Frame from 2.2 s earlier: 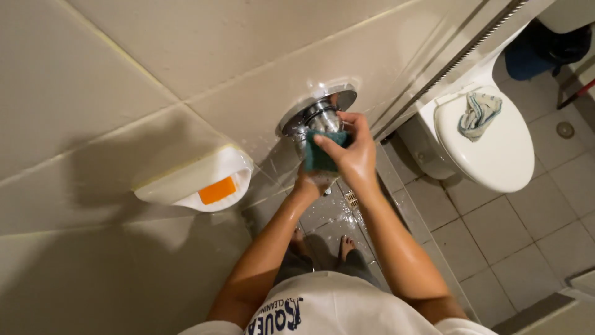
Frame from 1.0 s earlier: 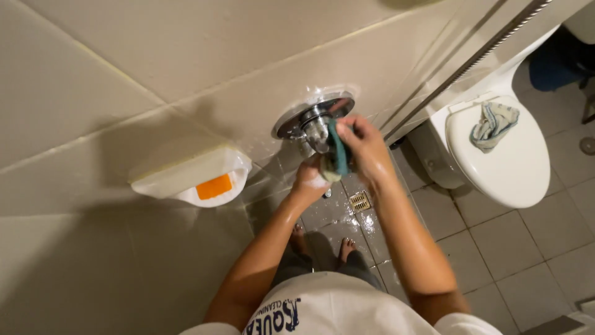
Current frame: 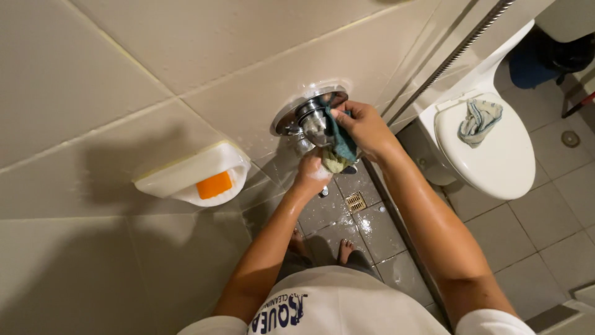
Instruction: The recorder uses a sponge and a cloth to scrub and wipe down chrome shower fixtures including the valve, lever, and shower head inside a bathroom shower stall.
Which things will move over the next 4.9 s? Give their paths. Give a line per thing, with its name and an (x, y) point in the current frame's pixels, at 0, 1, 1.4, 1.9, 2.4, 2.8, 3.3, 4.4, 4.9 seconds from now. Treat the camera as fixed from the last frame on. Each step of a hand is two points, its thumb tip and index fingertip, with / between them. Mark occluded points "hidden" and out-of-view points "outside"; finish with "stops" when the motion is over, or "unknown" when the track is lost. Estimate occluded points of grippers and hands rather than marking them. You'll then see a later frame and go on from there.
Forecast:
dark green scouring pad: (341, 138) (363, 189) (368, 202) (314, 147) (254, 129) (246, 125) (246, 130) (258, 139) (247, 137)
light green cloth: (334, 162) (307, 148) (303, 154) (272, 176) (259, 151) (257, 156) (256, 156) (246, 154) (240, 157)
chrome shower valve lever: (317, 129) (294, 133) (288, 133) (280, 120) (266, 105) (255, 102) (267, 104) (259, 102) (263, 104)
left hand: (336, 161)/(335, 150) (301, 131)/(285, 127) (316, 147)/(297, 138) (277, 155)/(266, 145) (267, 153)/(266, 142) (257, 147)/(257, 138) (262, 154)/(261, 144) (258, 156)/(252, 138) (253, 163)/(238, 139)
right hand: (333, 112)/(331, 118) (317, 165)/(316, 155) (372, 186)/(375, 192) (316, 143)/(320, 138) (258, 126)/(269, 116) (245, 126)/(252, 118) (253, 124)/(255, 118) (273, 123)/(263, 124) (262, 125)/(254, 119)

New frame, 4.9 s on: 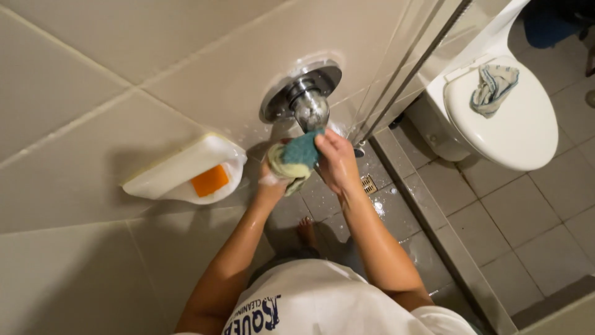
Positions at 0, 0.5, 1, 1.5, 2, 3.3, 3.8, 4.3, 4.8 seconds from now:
dark green scouring pad: (302, 150) (294, 135) (290, 145) (297, 162) (376, 163) (360, 137) (363, 136) (361, 134) (355, 131)
light green cloth: (286, 167) (284, 171) (280, 166) (267, 159) (322, 133) (337, 159) (332, 159) stops
chrome shower valve lever: (311, 114) (318, 107) (314, 108) (313, 115) (318, 112) (339, 119) (334, 122) stops
left hand: (300, 172)/(283, 150) (294, 170)/(276, 145) (290, 161)/(266, 135) (270, 160)/(246, 133) (334, 131)/(270, 114) (339, 160)/(340, 147) (336, 161)/(336, 148) (337, 162)/(338, 153) (337, 162)/(335, 154)
right hand: (318, 137)/(308, 131) (316, 127)/(308, 124) (306, 142)/(303, 134) (307, 172)/(307, 172) (392, 160)/(393, 166) (357, 146)/(361, 140) stops

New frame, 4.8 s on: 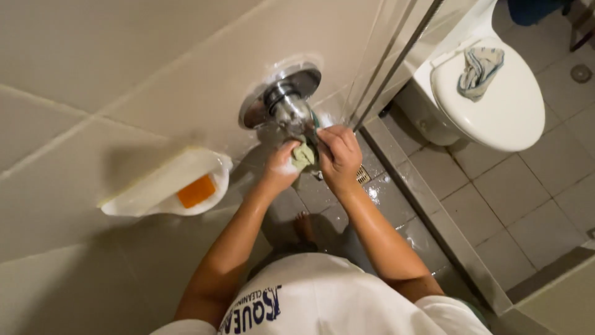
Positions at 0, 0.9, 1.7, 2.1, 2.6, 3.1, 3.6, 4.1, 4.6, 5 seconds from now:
dark green scouring pad: (317, 127) (307, 118) (316, 116) (293, 127) (297, 132) (294, 131) (294, 132) (333, 150) (366, 165) (299, 147)
light green cloth: (303, 154) (294, 151) (296, 151) (274, 192) (267, 188) (275, 184) (272, 169) (276, 157) (293, 176) (258, 173)
chrome shower valve lever: (295, 116) (284, 120) (261, 137) stops
left hand: (309, 158)/(306, 150) (302, 151)/(282, 132) (286, 143)/(289, 136) (268, 163)/(256, 158) (270, 175)/(265, 186) (264, 165)/(265, 169) (270, 169)/(275, 164) (286, 162)/(273, 148) (295, 177)/(279, 160) (255, 170)/(261, 163)
right hand: (319, 143)/(321, 136) (307, 140)/(306, 135) (326, 121)/(327, 115) (292, 144)/(289, 140) (292, 145)/(286, 142) (291, 145)/(287, 141) (293, 148)/(286, 145) (346, 163)/(339, 158) (374, 164)/(374, 159) (298, 163)/(285, 155)

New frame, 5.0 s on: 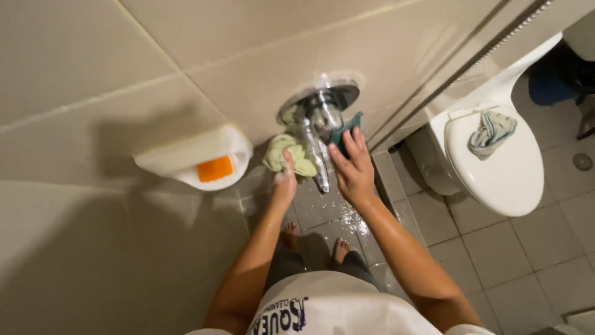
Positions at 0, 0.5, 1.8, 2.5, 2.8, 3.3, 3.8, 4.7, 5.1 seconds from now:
dark green scouring pad: (346, 133) (319, 99) (360, 76) (370, 74) (362, 75) (360, 64) (358, 78) (312, 90) (306, 69)
light green cloth: (287, 154) (285, 156) (306, 128) (311, 130) (312, 131) (312, 127) (313, 130) (288, 138) (272, 137)
left hand: (288, 150)/(290, 146) (280, 148)/(285, 156) (318, 149)/(314, 126) (324, 151)/(323, 142) (325, 152)/(324, 147) (327, 155)/(324, 150) (334, 153)/(327, 134) (306, 150)/(294, 133) (282, 151)/(285, 142)
right hand: (339, 149)/(331, 137) (317, 135)/(309, 122) (341, 103)/(335, 78) (363, 82)/(380, 73) (367, 79)/(376, 72) (358, 76)/(361, 75) (362, 82)/(366, 79) (308, 95)/(304, 92) (303, 75)/(308, 73)

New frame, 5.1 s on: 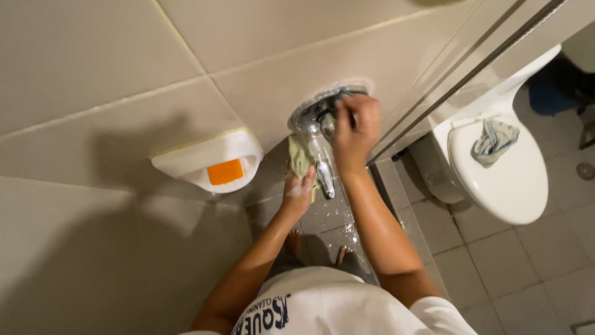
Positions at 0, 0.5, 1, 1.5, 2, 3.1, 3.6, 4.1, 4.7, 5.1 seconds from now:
dark green scouring pad: (346, 97) (348, 91) (333, 93) (326, 99) (313, 116) (415, 157) (367, 117) (362, 113) (376, 107) (385, 102)
light green cloth: (300, 158) (298, 161) (299, 161) (295, 163) (288, 159) (323, 135) (321, 157) (336, 172) (336, 179) (337, 160)
left hand: (311, 171)/(312, 163) (310, 174)/(311, 165) (311, 175)/(312, 166) (308, 176)/(308, 165) (303, 173)/(301, 158) (341, 148)/(325, 129) (329, 159)/(327, 152) (326, 137)/(339, 132) (320, 144)/(336, 136) (324, 139)/(340, 136)
right hand: (343, 102)/(348, 101) (349, 98)/(351, 96) (334, 97)/(338, 93) (326, 111)/(322, 102) (325, 115)/(315, 106) (427, 149)/(429, 145) (359, 124)/(362, 121) (367, 119)/(366, 117) (358, 125)/(359, 119) (358, 135)/(350, 126)

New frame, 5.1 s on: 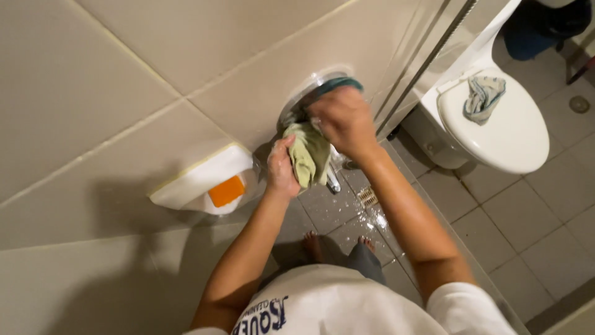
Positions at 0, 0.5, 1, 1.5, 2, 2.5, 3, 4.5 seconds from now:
dark green scouring pad: (335, 87) (321, 98) (361, 137) (387, 164) (394, 152) (366, 126) (333, 95) (495, 147)
light green cloth: (308, 154) (304, 162) (308, 135) (315, 158) (324, 148) (278, 146) (330, 137) (356, 126)
left hand: (290, 136)/(306, 130) (290, 156)/(299, 148) (330, 146)/(325, 131) (274, 133)/(295, 122) (280, 116)/(297, 110) (264, 131)/(269, 132) (304, 133)/(314, 131) (370, 118)/(337, 137)
right hand: (318, 126)/(306, 119) (304, 133)/(294, 126) (339, 123)/(333, 123) (406, 152)/(403, 153) (413, 144)/(411, 141) (314, 103)/(313, 102) (344, 85)/(343, 83) (510, 135)/(505, 134)

